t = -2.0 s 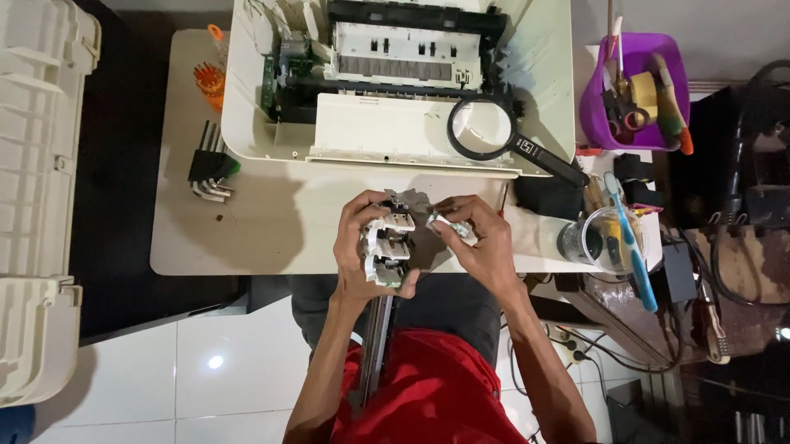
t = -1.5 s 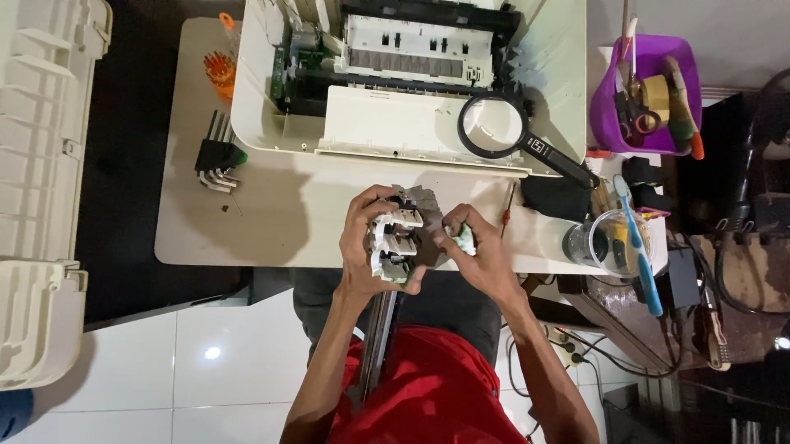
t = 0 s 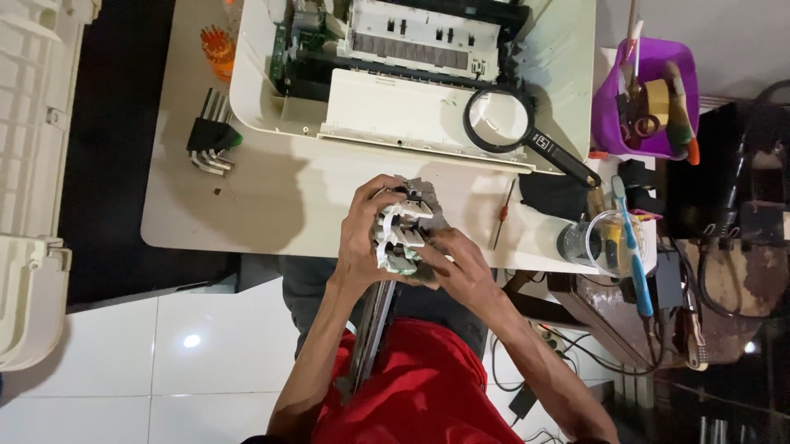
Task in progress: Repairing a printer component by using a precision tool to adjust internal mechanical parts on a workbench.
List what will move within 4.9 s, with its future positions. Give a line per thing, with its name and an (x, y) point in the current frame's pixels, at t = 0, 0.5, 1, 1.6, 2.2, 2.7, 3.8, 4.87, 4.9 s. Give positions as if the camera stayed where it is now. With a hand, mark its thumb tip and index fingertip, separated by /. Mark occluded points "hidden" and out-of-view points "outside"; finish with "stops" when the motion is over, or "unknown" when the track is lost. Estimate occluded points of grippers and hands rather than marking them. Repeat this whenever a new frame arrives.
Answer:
left hand: (434, 285)/(402, 194) (429, 286)/(377, 194) (427, 280)/(374, 195) (430, 285)/(398, 194) (428, 291)/(376, 195) (425, 292)/(394, 198) stops

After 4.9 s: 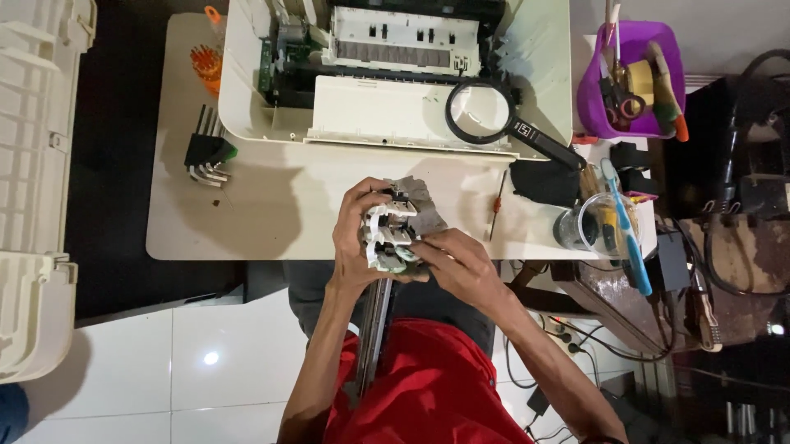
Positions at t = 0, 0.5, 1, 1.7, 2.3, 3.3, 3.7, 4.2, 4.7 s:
left hand: (422, 279)/(388, 195) (420, 278)/(390, 196) (427, 278)/(392, 195) (420, 278)/(386, 196) (421, 280)/(391, 198) (432, 274)/(388, 188) (425, 280)/(391, 193) (430, 273)/(372, 185) (430, 280)/(394, 195)
right hand: (424, 255)/(409, 247) (431, 257)/(402, 252) (434, 249)/(404, 248) (435, 245)/(426, 237) (429, 255)/(410, 248) (424, 255)/(414, 251) (419, 248)/(418, 256) (420, 259)/(412, 252) (424, 247)/(415, 248)

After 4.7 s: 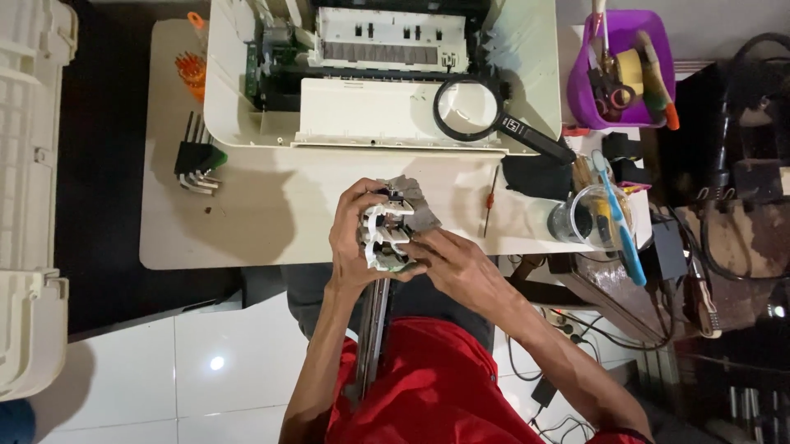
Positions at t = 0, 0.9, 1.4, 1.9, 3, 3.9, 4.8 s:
crumpled stained tissue: hidden (411, 250) (422, 238) (442, 187) stops
thin orange-handled precision screwdriver: (490, 200) (490, 200) (490, 200) (490, 200) (490, 200) (482, 221) (436, 239)
left hand: (425, 280)/(385, 197) (417, 279)/(382, 197) (417, 285)/(381, 197) (422, 284)/(381, 199) (427, 288)/(366, 207) (426, 283)/(384, 198) (426, 289)/(384, 198)
right hand: (418, 247)/(409, 248) (424, 247)/(410, 246) (436, 243)/(422, 240) (461, 213)/(461, 190) (559, 269)/(554, 283) (498, 212)/(493, 202) (449, 238)/(448, 231)

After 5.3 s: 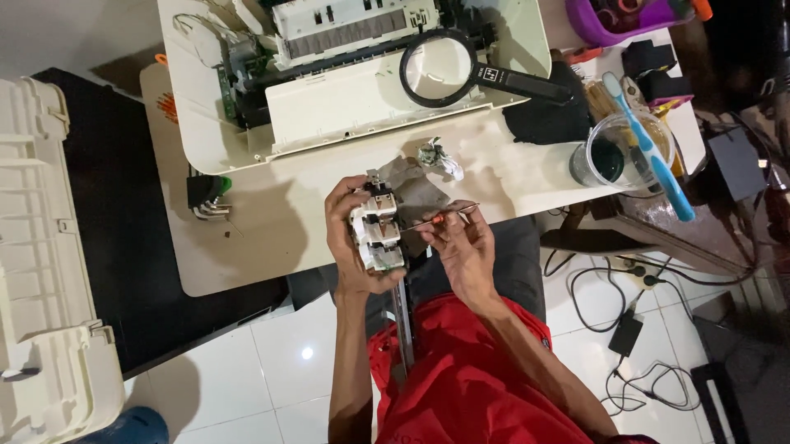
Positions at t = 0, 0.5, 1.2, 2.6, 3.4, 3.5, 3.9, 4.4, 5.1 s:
left hand: (410, 277)/(328, 208) (381, 246)/(368, 198) (378, 244)/(380, 191) (402, 251)/(387, 199) (407, 256)/(389, 197) (405, 258)/(388, 198) (402, 260)/(387, 199) (401, 256)/(385, 197) (379, 251)/(384, 198)

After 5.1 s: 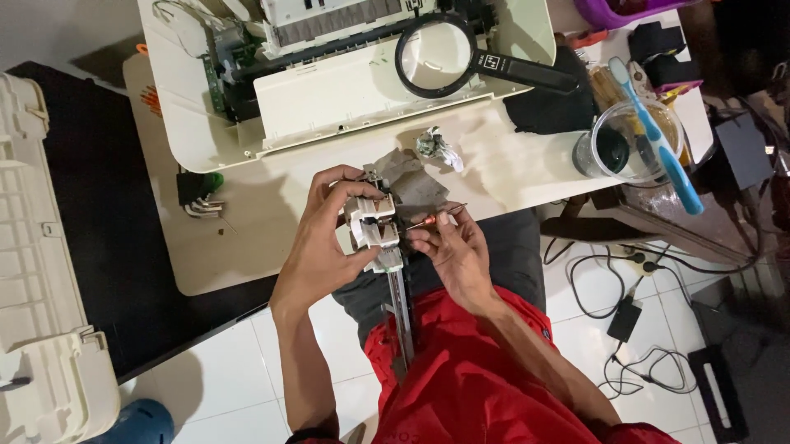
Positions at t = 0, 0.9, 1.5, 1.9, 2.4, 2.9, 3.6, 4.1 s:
right hand: (442, 213)/(438, 211) (430, 224)/(427, 226) stops

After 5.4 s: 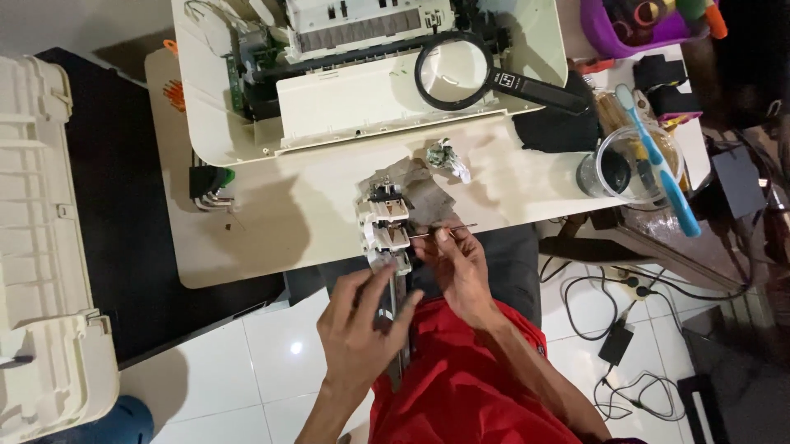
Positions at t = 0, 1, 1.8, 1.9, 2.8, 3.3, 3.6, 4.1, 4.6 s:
white printer carriage assembly on metal rail: (386, 238) (387, 236) (389, 238) (392, 238) (399, 242) (389, 242) (385, 244) (375, 245) (366, 247)
thin orange-handled precision screwdriver: (438, 232) (441, 235) (444, 234) (446, 233) (444, 239) (445, 240) (442, 243) (436, 246) (427, 246)
left hand: (421, 291)/(393, 265) (396, 258)/(385, 263) (384, 257)/(371, 264) (385, 258)/(375, 267) (401, 281)/(404, 303) (401, 283)/(399, 296) (401, 276)/(400, 266) (356, 285)/(383, 302) (376, 250)/(369, 284)
right hand: (439, 235)/(432, 230) (437, 237)/(432, 234) (438, 233)/(435, 229) (438, 233)/(436, 229) (440, 240)/(435, 238) (435, 244)/(431, 242) (430, 245)/(425, 245) (424, 249)/(423, 255) (416, 244)/(415, 247)

